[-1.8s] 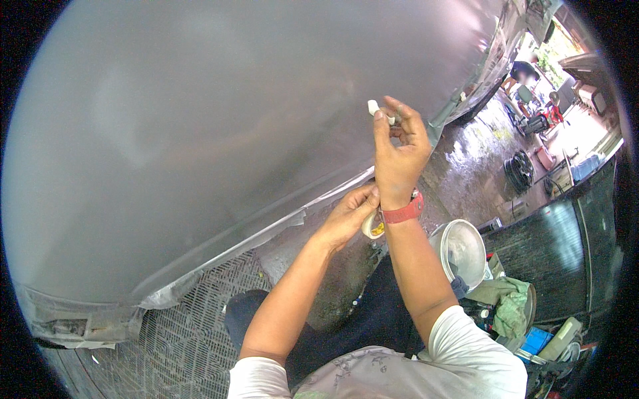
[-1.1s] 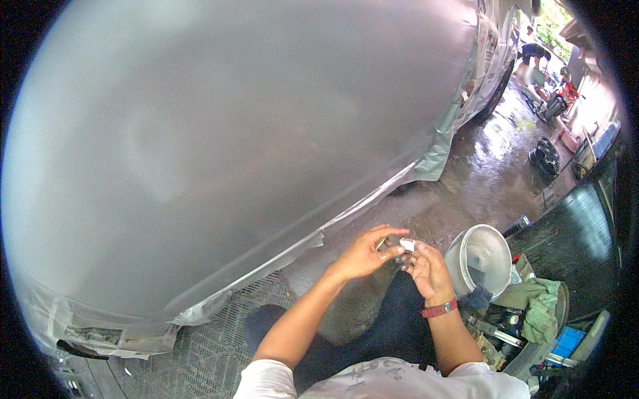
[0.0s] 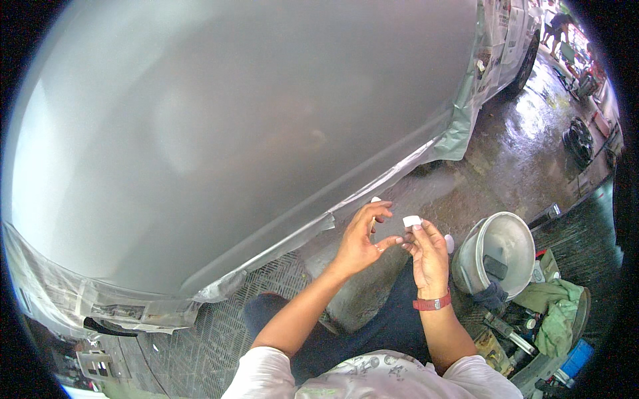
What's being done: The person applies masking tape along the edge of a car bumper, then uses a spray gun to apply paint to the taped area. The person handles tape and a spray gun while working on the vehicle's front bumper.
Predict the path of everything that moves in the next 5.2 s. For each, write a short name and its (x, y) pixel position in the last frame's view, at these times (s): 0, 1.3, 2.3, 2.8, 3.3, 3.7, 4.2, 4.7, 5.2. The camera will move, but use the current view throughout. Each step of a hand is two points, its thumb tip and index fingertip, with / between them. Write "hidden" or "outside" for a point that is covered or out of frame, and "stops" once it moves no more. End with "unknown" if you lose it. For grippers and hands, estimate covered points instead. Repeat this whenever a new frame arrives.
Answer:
masking tape roll with yellow core: (374, 212) (373, 222) (372, 226) (376, 223) stops
small piece of white masking tape: (411, 221) (385, 204) (374, 120) (366, 107) stops
left hand: (399, 240)/(392, 216) (375, 210)/(376, 205) (379, 205)/(381, 187) (390, 217)/(386, 185) stops
right hand: (417, 227)/(413, 219) (381, 214)/(387, 204) (376, 126)/(378, 123) (369, 112)/(374, 111) stops

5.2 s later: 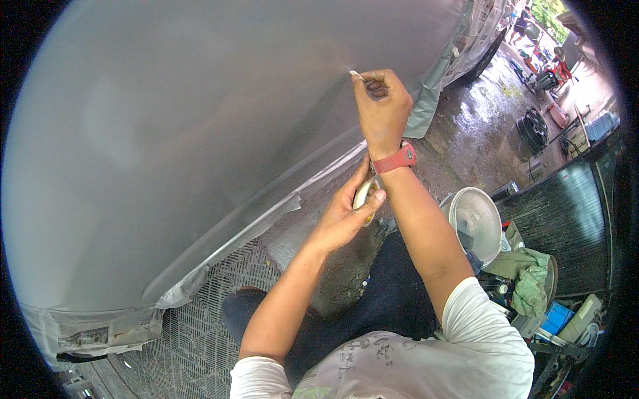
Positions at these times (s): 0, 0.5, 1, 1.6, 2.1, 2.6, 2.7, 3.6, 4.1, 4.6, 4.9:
masking tape roll with yellow core: (364, 199) (364, 199) (365, 199) (362, 196) (346, 201) (330, 226) (330, 234) (321, 247) (333, 288) (332, 280) (350, 283)
small piece of white masking tape: (354, 74) (356, 74) (354, 72) (385, 90) (345, 256) (348, 273) (359, 257) hidden hidden hidden hidden
small piece of white masking tape: hidden hidden hidden hidden hidden hidden hidden hidden (312, 267) (304, 229) (341, 226)
left hand: (386, 192)/(367, 156) (387, 193)/(368, 154) (387, 193)/(365, 154) (383, 194)/(370, 162) (362, 207)/(361, 174) (329, 249)/(291, 192) (319, 253)/(284, 197) (309, 247)/(305, 231) (302, 252)/(300, 257) (311, 258)/(287, 231) (343, 266)/(328, 231)
right hand: (356, 79)/(364, 80) (356, 78)/(363, 80) (355, 77)/(363, 78) (389, 98)/(392, 90) (350, 257)/(352, 253) (351, 268)/(345, 261) (352, 262)/(348, 253) (332, 264)/(324, 251) (318, 274)/(314, 275) (341, 250)/(334, 234) (345, 230)/(349, 221)

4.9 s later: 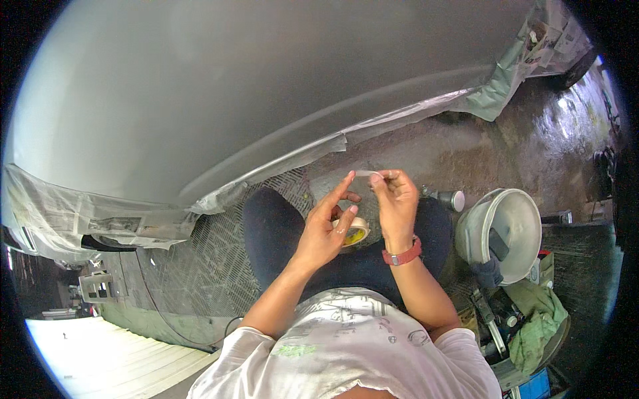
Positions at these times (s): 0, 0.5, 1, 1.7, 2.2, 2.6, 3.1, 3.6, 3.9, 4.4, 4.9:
masking tape roll with yellow core: (352, 231) (334, 205) (341, 167) (398, 120) (395, 135) stops
small piece of white masking tape: (364, 174) (357, 204) (354, 159) outside outside stops
left hand: (353, 213)/(347, 173) (343, 194)/(348, 180) (343, 158)/(346, 153) (391, 72)/(423, 71) (387, 72)/(435, 85) (382, 69)/(431, 86) (383, 69)/(430, 80) stops
right hand: (369, 179)/(376, 172) (363, 196)/(366, 195) (353, 162)/(356, 145) outside outside (371, 2)/outside (372, 2)/outside stops

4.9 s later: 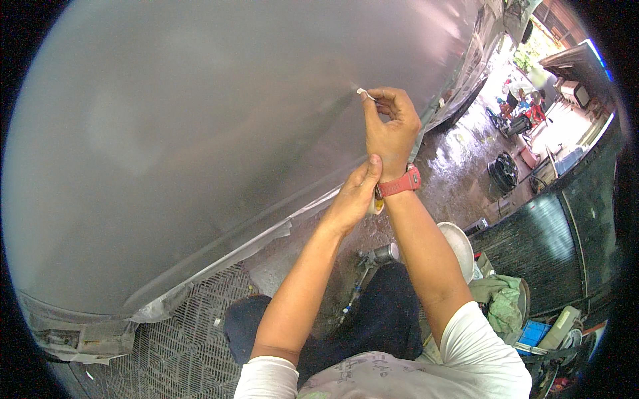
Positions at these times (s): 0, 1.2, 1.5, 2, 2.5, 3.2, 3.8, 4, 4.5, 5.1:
small piece of white masking tape: (363, 93) (365, 94) (363, 92) (362, 92) (367, 92) (377, 94) (377, 101) (370, 90) (354, 71) (351, 69)
left hand: (374, 155)/(394, 160) (375, 156)/(394, 159) (373, 154)/(392, 158) (372, 153)/(391, 157) (374, 156)/(393, 159) (379, 160)/(391, 156) (382, 169)/(394, 169) (381, 170)/(397, 174) (386, 190)/(403, 176) (398, 195)/(407, 178)
right hand: (368, 95)/(372, 94) (368, 96)/(374, 95) (366, 95)/(372, 94) (366, 94)/(371, 95) (369, 94)/(375, 94) (377, 110)/(381, 93) (379, 108)/(387, 97) (370, 94)/(376, 80) (357, 77)/(360, 61) (355, 73)/(364, 58)

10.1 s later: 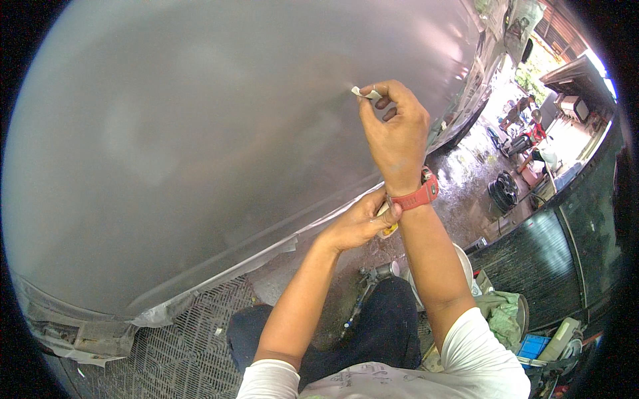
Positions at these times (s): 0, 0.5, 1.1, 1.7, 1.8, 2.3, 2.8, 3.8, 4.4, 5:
masking tape roll with yellow core: (388, 221) (388, 221) (388, 221) (388, 221) (386, 221) (387, 221) (387, 221) (386, 220) (382, 212) (377, 240)
small piece of white masking tape: (362, 94) (363, 94) (364, 93) (364, 94) (361, 94) (363, 95) (363, 94) (363, 94) (397, 101) (397, 267)
left hand: (402, 210)/(409, 189) (401, 208)/(409, 191) (400, 210)/(408, 189) (400, 209)/(408, 189) (399, 209)/(407, 189) (400, 210)/(408, 190) (401, 209)/(408, 190) (398, 210)/(407, 188) (402, 217)/(407, 188) (397, 249)/(396, 224)
right hand: (366, 97)/(369, 91) (367, 97)/(369, 90) (367, 98)/(369, 91) (367, 99)/(370, 92) (366, 100)/(369, 93) (367, 97)/(370, 92) (368, 96)/(371, 91) (367, 96)/(370, 92) (398, 109)/(402, 97) (396, 270)/(392, 266)

